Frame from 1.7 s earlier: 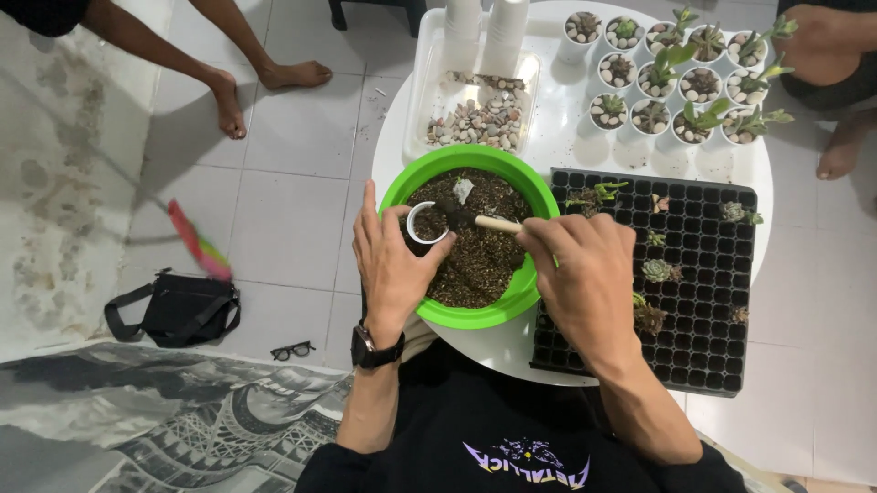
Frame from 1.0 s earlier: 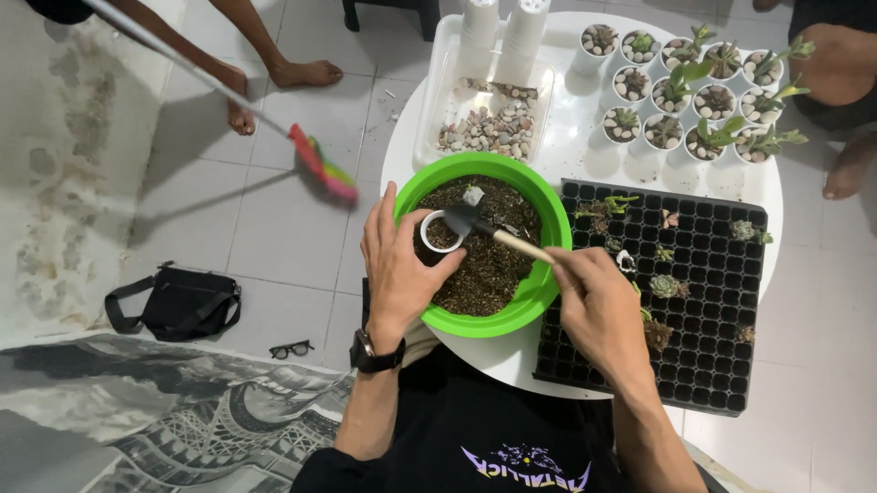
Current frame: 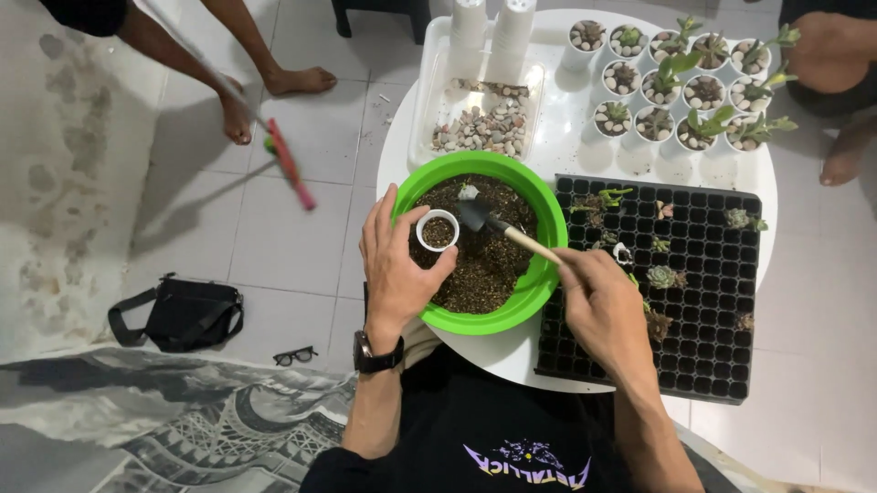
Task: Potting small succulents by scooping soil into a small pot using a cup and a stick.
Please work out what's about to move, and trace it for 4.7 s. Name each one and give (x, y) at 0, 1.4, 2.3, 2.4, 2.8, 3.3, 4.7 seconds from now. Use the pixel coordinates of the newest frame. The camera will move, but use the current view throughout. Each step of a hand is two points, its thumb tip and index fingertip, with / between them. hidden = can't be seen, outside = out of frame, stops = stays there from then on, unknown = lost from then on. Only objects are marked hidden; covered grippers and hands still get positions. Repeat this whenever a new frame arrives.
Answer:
small trowel with wooden handle: (517, 237) (507, 256) (512, 281) (518, 279) (549, 269) (540, 255) (505, 250)
right hand: (566, 270)/(554, 257) (550, 282)/(539, 271) (555, 286)/(548, 285) (561, 286)/(553, 283) (598, 282)/(585, 277) (583, 273)/(580, 268) (539, 272)/(543, 264)

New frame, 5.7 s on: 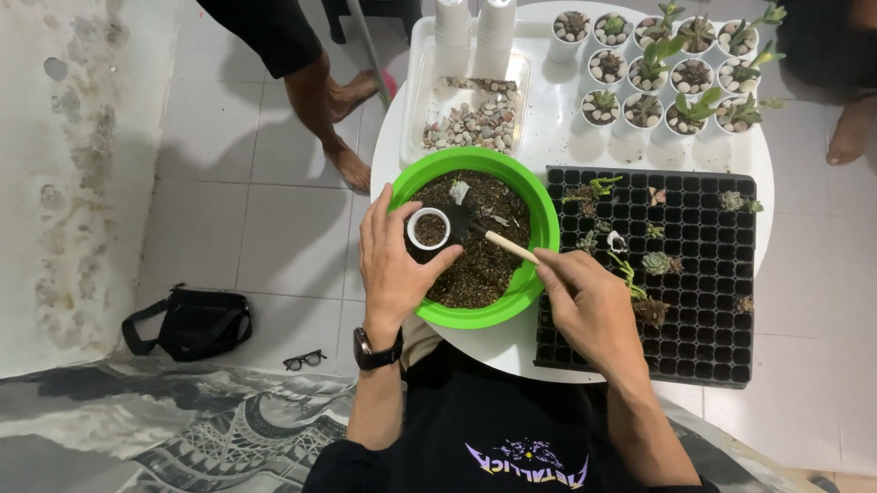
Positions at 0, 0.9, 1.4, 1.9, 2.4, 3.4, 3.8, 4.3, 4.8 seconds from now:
small trowel with wooden handle: (499, 240) (504, 233) (510, 231) (509, 225) (497, 238) (506, 248) (508, 256) (513, 250) (509, 237)
small white pot with soil: (429, 229) (427, 226) (430, 226) (429, 227) (429, 225) (429, 225) (424, 222) (416, 216) (435, 231)
left hand: (464, 250)/(419, 206) (458, 246)/(418, 202) (454, 242)/(421, 205) (456, 244)/(420, 206) (455, 241)/(422, 207) (450, 241)/(419, 205) (444, 237)/(414, 201) (435, 228)/(403, 190) (459, 251)/(427, 212)
right hand: (543, 268)/(532, 252) (555, 266)/(541, 250) (558, 264)/(544, 247) (563, 263)/(551, 240) (562, 268)/(537, 246) (575, 271)/(548, 254) (570, 277)/(542, 263) (574, 265)/(553, 260) (574, 257)/(555, 246)

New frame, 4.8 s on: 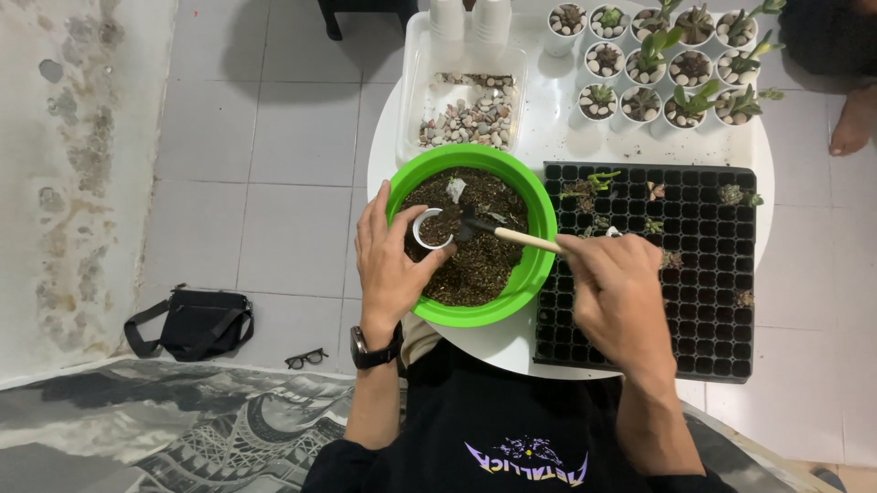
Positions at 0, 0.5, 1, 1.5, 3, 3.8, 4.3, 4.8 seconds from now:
small trowel with wooden handle: (507, 234) (495, 227) (503, 237) (516, 219) (516, 282) (532, 247) (520, 224) (504, 238)
left hand: (457, 248)/(425, 209) (452, 249)/(421, 210) (459, 245)/(425, 214) (460, 251)/(425, 214) (462, 247)/(414, 203) (416, 232)/(419, 213) (443, 246)/(419, 214) (457, 255)/(418, 220)
right hand: (573, 254)/(554, 242) (560, 252)/(538, 234) (553, 267)/(537, 249) (565, 255)/(554, 239) (560, 292)/(548, 288) (596, 265)/(575, 257) (575, 255)/(560, 241) (555, 266)/(540, 253)

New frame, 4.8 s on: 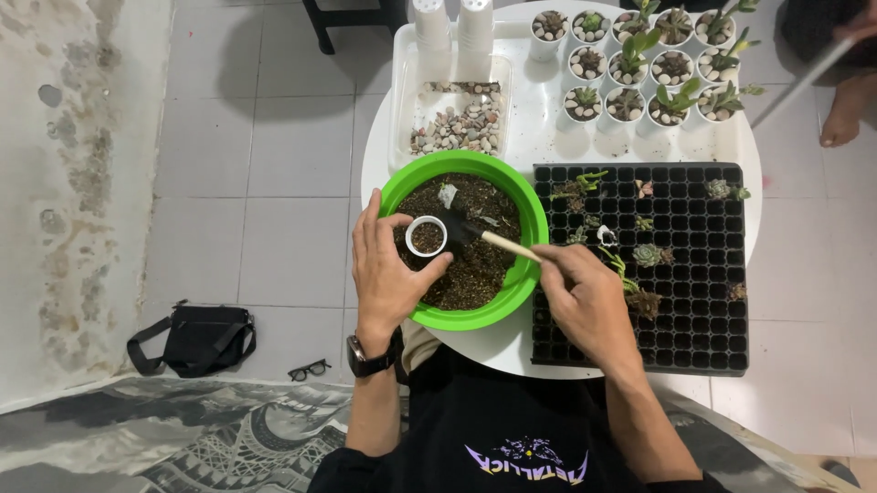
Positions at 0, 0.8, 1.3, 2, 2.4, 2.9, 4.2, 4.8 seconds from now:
small trowel with wooden handle: (495, 240) (497, 241) (501, 226) (501, 224) (505, 220) (507, 218) (513, 215) (526, 200)
right hand: (546, 265)/(531, 253) (554, 263)/(535, 249) (556, 256)/(537, 241) (558, 259)/(535, 241) (567, 252)/(547, 234) (571, 252)/(552, 231) (579, 248)/(560, 229) (580, 242)/(561, 217)

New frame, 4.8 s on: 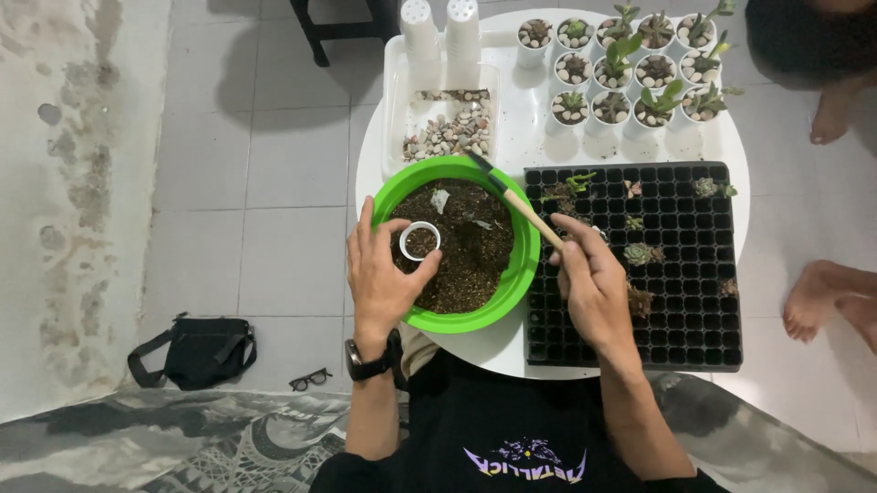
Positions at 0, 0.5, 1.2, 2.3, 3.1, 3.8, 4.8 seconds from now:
small trowel with wooden handle: (517, 204) (470, 212) (524, 218) (505, 259) (501, 252) (498, 245) (486, 232)
right hand: (571, 244)/(552, 219) (508, 256)/(491, 234) (566, 245)/(550, 234) (530, 258)/(539, 264) (520, 262)/(530, 258) (522, 257)/(528, 247) (525, 259)/(521, 248)

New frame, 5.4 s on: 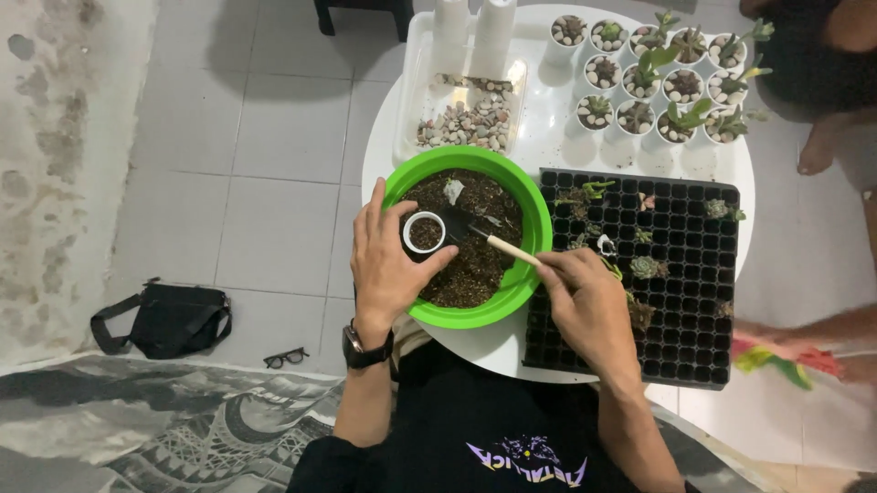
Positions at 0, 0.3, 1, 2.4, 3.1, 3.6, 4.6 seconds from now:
small trowel with wooden handle: (500, 244) (502, 241) (509, 233) (516, 260) (532, 260) (536, 257) (517, 259)
left hand: (459, 251)/(416, 208) (457, 250)/(419, 213) (455, 248)/(420, 213) (407, 220)/(396, 192) (388, 189)/(381, 178) (348, 203)/(346, 191) (389, 223)/(399, 217)
right hand: (544, 268)/(539, 258) (546, 263)/(540, 253) (548, 261)/(544, 251) (566, 281)/(552, 266) (576, 281)/(567, 270) (567, 281)/(568, 261) (539, 274)/(540, 271)

